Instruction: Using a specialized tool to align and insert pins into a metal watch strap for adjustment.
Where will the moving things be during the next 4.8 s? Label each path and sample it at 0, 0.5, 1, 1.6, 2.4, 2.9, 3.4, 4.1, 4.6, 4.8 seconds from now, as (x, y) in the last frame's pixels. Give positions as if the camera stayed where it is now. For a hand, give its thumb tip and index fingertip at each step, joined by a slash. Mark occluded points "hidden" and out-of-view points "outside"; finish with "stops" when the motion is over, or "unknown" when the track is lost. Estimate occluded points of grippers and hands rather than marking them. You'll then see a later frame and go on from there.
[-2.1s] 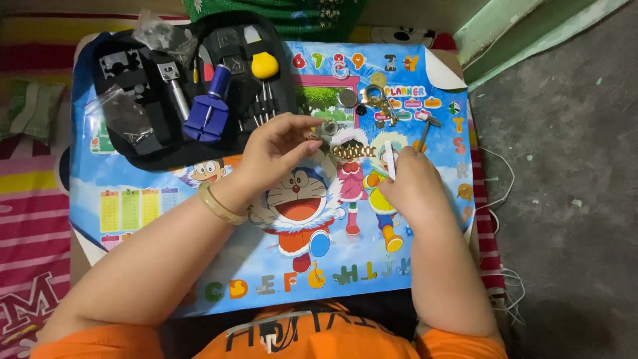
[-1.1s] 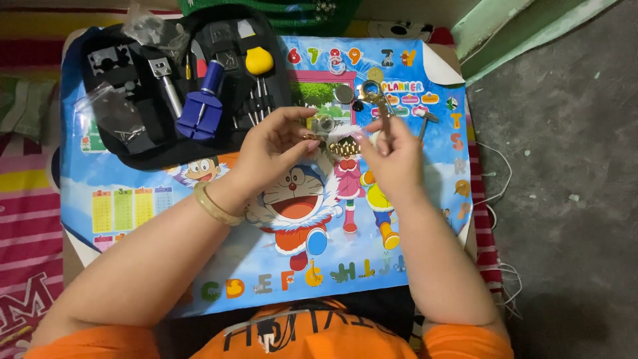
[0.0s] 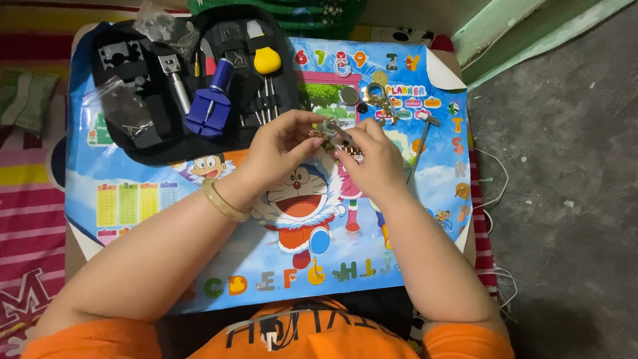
metal tweezers: (349, 141) (341, 148) (340, 146) (324, 144) (369, 132) (362, 131) (359, 134) (348, 159) stops
short gold watch strap piece: (319, 137) (318, 135) (304, 120) (303, 118) (332, 144) (330, 144) (324, 148) (318, 140) stops
left hand: (324, 141)/(327, 120) (323, 145)/(326, 122) (307, 126)/(307, 110) (304, 122)/(304, 108) (332, 151)/(334, 136) (330, 149)/(330, 135) (329, 153)/(326, 124) (321, 145)/(318, 121) stops
right hand: (338, 155)/(339, 142) (340, 146)/(341, 150) (338, 152)/(336, 148) (335, 152)/(335, 144) (349, 136)/(346, 136) (343, 137)/(340, 140) (338, 142)/(336, 142) (336, 151)/(326, 140) (336, 152)/(327, 133) (337, 152)/(326, 140)

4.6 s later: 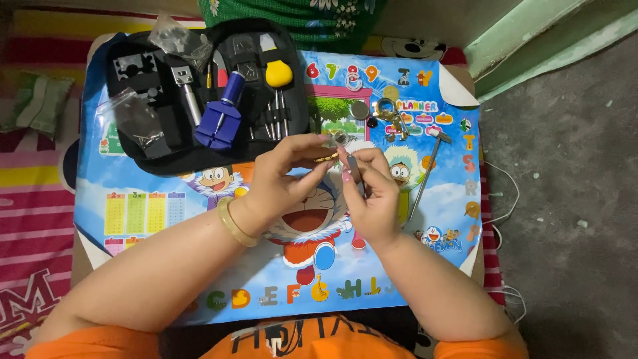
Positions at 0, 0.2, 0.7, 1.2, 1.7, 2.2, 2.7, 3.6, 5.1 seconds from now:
metal tweezers: (357, 177) (356, 175) (406, 140) (418, 131) (376, 139) (367, 143) (366, 142) (399, 131) (410, 153)
short gold watch strap piece: (327, 158) (328, 157) (328, 158) (314, 138) (314, 139) (316, 139) (316, 140) (313, 137) (336, 171)
left hand: (330, 162)/(329, 136) (331, 162)/(330, 135) (329, 163)/(328, 137) (316, 142)/(306, 117) (322, 143)/(311, 116) (322, 146)/(313, 119) (323, 147)/(314, 119) (320, 143)/(309, 115) (342, 180)/(348, 133)
right hand: (344, 170)/(336, 151) (345, 170)/(334, 158) (403, 156)/(390, 142) (419, 125)/(398, 125) (360, 139)/(356, 132) (358, 143)/(353, 138) (355, 141)/(349, 138) (378, 130)/(372, 131) (389, 147)/(384, 151)

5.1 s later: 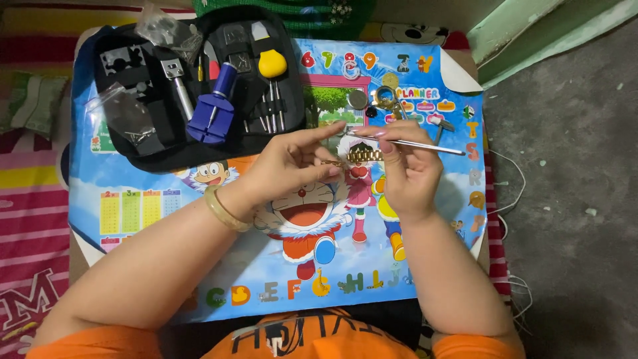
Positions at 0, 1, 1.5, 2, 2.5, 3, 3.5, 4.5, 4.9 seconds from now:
metal tweezers: (409, 143) (406, 164) (405, 165) (421, 139) (399, 136) (378, 140) (385, 146) (368, 150) (363, 151)
short gold watch strap piece: (333, 164) (335, 168) (334, 168) (332, 167) (307, 130) (304, 123) stops
left hand: (339, 173)/(344, 124) (338, 177)/(348, 129) (338, 177)/(348, 129) (337, 176)/(347, 127) (316, 133)/(310, 99) (310, 124)/(303, 102) stops
right hand: (387, 137)/(381, 142) (376, 150)/(369, 153) (374, 151)/(366, 153) (410, 136)/(402, 137) (373, 142)/(371, 143) (361, 147)/(355, 148) (362, 151)/(361, 148) (350, 153)/(347, 147) (343, 155)/(345, 147)

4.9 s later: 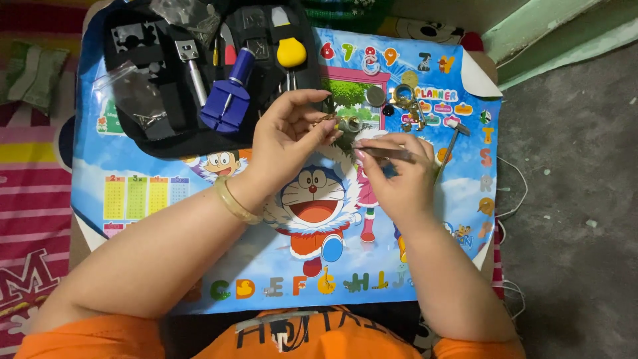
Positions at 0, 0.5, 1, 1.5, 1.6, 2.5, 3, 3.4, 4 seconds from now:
metal tweezers: (382, 152) (368, 161) (355, 176) (402, 142) (413, 140) (401, 138) stops
short gold watch strap piece: (325, 120) (325, 122) (328, 122) (330, 124) (329, 125) (340, 148) stops
left hand: (331, 123)/(325, 94) (335, 125)/(333, 96) (334, 126)/(333, 100) (336, 128)/(336, 100) (336, 128)/(335, 100) (349, 151)/(348, 124) (343, 149)/(338, 125) (344, 148)/(341, 123) (348, 153)/(349, 128)
right hand: (361, 154)/(364, 146) (354, 154)/(353, 148) (345, 161)/(344, 159) (380, 142)/(377, 138) (389, 136)/(387, 134) (397, 135)/(395, 132) (393, 139)/(391, 138) stops

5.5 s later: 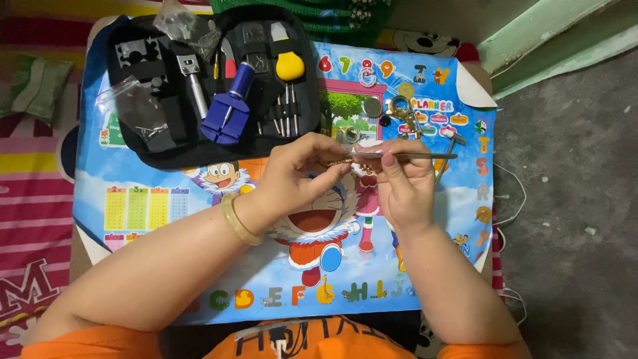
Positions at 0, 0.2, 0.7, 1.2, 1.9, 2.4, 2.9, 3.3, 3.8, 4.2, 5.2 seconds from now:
metal tweezers: (404, 156) (405, 157) (404, 158) (408, 153) (404, 171) (406, 168) (405, 168) (434, 158) (392, 169) (394, 165) (431, 141)
short gold watch strap piece: (339, 162) (340, 162) (338, 162) (338, 159) (337, 163) (338, 167) (338, 169) (340, 158) (344, 170) (344, 174) (342, 167)
right hand: (386, 153)/(386, 152) (388, 155)/(387, 156) (386, 155)/(387, 158) (391, 152)/(388, 152) (375, 167)/(376, 166) (376, 164)/(373, 163) (377, 164)/(373, 164) (413, 152)/(406, 151) (358, 174)/(358, 166) (355, 172)/(357, 170) (418, 142)/(388, 155)

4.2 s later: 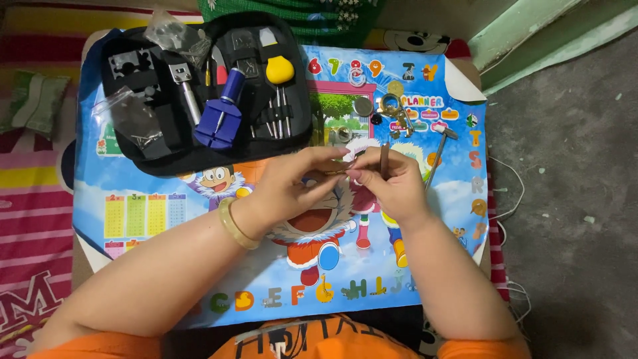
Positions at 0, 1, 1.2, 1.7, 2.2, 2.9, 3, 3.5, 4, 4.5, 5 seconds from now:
metal tweezers: (385, 162) (419, 136) (426, 145) (384, 179) (371, 179) (367, 179) (366, 178) (365, 179) (362, 180) (420, 163) (343, 218)
short gold watch strap piece: (336, 173) (333, 165) (333, 165) (331, 160) (328, 161) (328, 162) (328, 161) (327, 162) (326, 162) (333, 165) (338, 164)
left hand: (341, 176)/(347, 148) (341, 170)/(343, 148) (339, 168)/(343, 146) (336, 164)/(334, 133) (335, 167)/(327, 128) (335, 168)/(330, 129) (336, 169)/(331, 129) (336, 168)/(330, 131) (336, 168)/(331, 132) (335, 171)/(338, 139) (335, 171)/(339, 150)
right hand: (347, 170)/(349, 168) (406, 138)/(378, 152) (435, 140)/(391, 144) (359, 168)/(354, 157) (352, 167)/(342, 158) (354, 166)/(340, 159) (354, 165)/(340, 158) (351, 165)/(337, 162) (349, 167)/(336, 163) (382, 184)/(381, 189) (358, 179)/(355, 174)

